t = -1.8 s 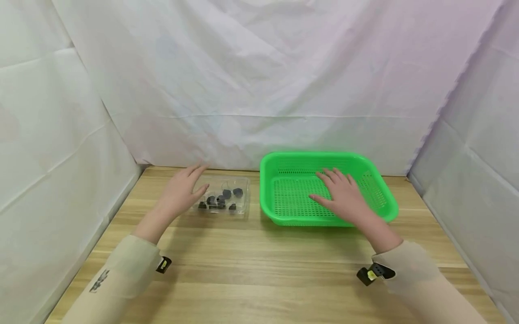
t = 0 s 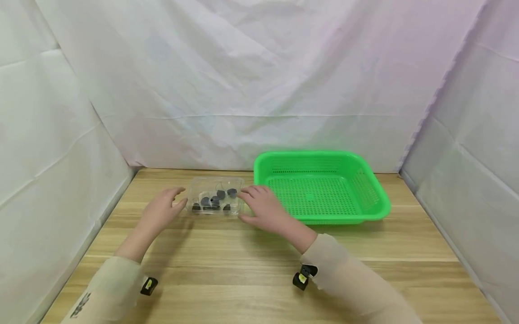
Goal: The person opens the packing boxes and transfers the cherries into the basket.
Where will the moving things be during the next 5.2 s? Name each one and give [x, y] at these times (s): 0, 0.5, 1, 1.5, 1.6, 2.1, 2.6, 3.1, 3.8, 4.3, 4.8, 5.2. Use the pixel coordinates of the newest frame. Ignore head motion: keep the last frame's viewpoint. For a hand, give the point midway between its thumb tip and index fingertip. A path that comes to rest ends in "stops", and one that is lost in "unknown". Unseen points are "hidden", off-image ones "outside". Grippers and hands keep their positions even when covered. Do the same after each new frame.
left hand: [184, 195] [179, 195] [185, 198] [188, 199] [188, 199] [186, 199] [186, 199] [184, 197] [191, 196] [196, 200] [199, 201] [203, 204]
right hand: [237, 205] [234, 208] [235, 210] [237, 208] [236, 209] [231, 214] [227, 220] [223, 220] [218, 217] [215, 215] [219, 215] [226, 210]

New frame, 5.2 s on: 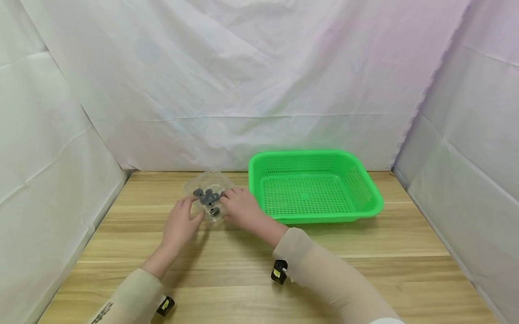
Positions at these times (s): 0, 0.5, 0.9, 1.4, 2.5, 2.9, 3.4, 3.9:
left hand: [198, 205] [209, 207] [216, 207] [217, 208] [204, 206] [201, 205] stops
right hand: [222, 211] [227, 207] [229, 206] [231, 204] [230, 209] [229, 210] [225, 214] [222, 215]

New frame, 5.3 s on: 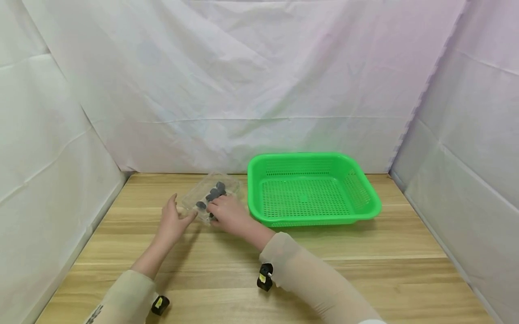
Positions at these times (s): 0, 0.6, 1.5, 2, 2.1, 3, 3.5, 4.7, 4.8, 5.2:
left hand: [183, 204] [184, 211] [185, 210] [185, 209] [184, 210] [184, 214] [187, 216] [189, 213] stops
right hand: [209, 217] [204, 217] [197, 216] [195, 217] [195, 218] [195, 216] [190, 221] [191, 214] stops

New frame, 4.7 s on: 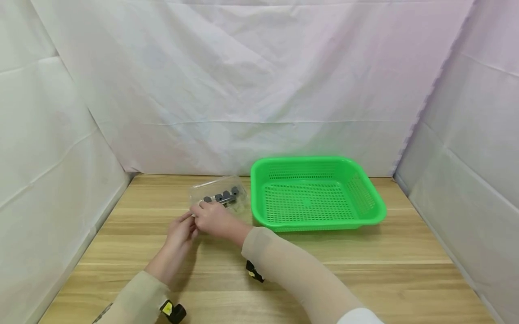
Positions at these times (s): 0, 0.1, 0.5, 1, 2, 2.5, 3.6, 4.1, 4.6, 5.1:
clear plastic clamshell box of cherries: [219, 198] [220, 198] [221, 198] [218, 198] [213, 195] stops
left hand: [192, 217] [193, 216] [195, 214] [188, 214] [182, 203] [180, 198] [177, 202] [188, 208] [211, 208] [228, 209]
right hand: [194, 218] [195, 217] [194, 219] [195, 211] [220, 202] [232, 201] [233, 209] stops

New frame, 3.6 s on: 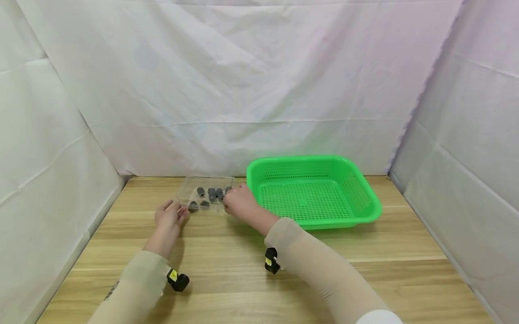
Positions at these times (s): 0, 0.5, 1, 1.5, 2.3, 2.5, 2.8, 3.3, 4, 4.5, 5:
left hand: [173, 204] [184, 210] [208, 210] [225, 210] [226, 212] [227, 209] [224, 206] unknown
right hand: [229, 210] [230, 209] [229, 209] [230, 209] [229, 212] [229, 211] [228, 210] [228, 210] [227, 206] [226, 201] [231, 199]

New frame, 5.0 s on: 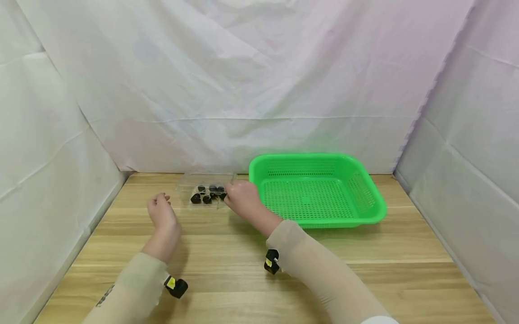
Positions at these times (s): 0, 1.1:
clear plastic clamshell box of cherries: [207, 191] [217, 190]
left hand: [161, 194] [181, 182]
right hand: [232, 196] [235, 177]

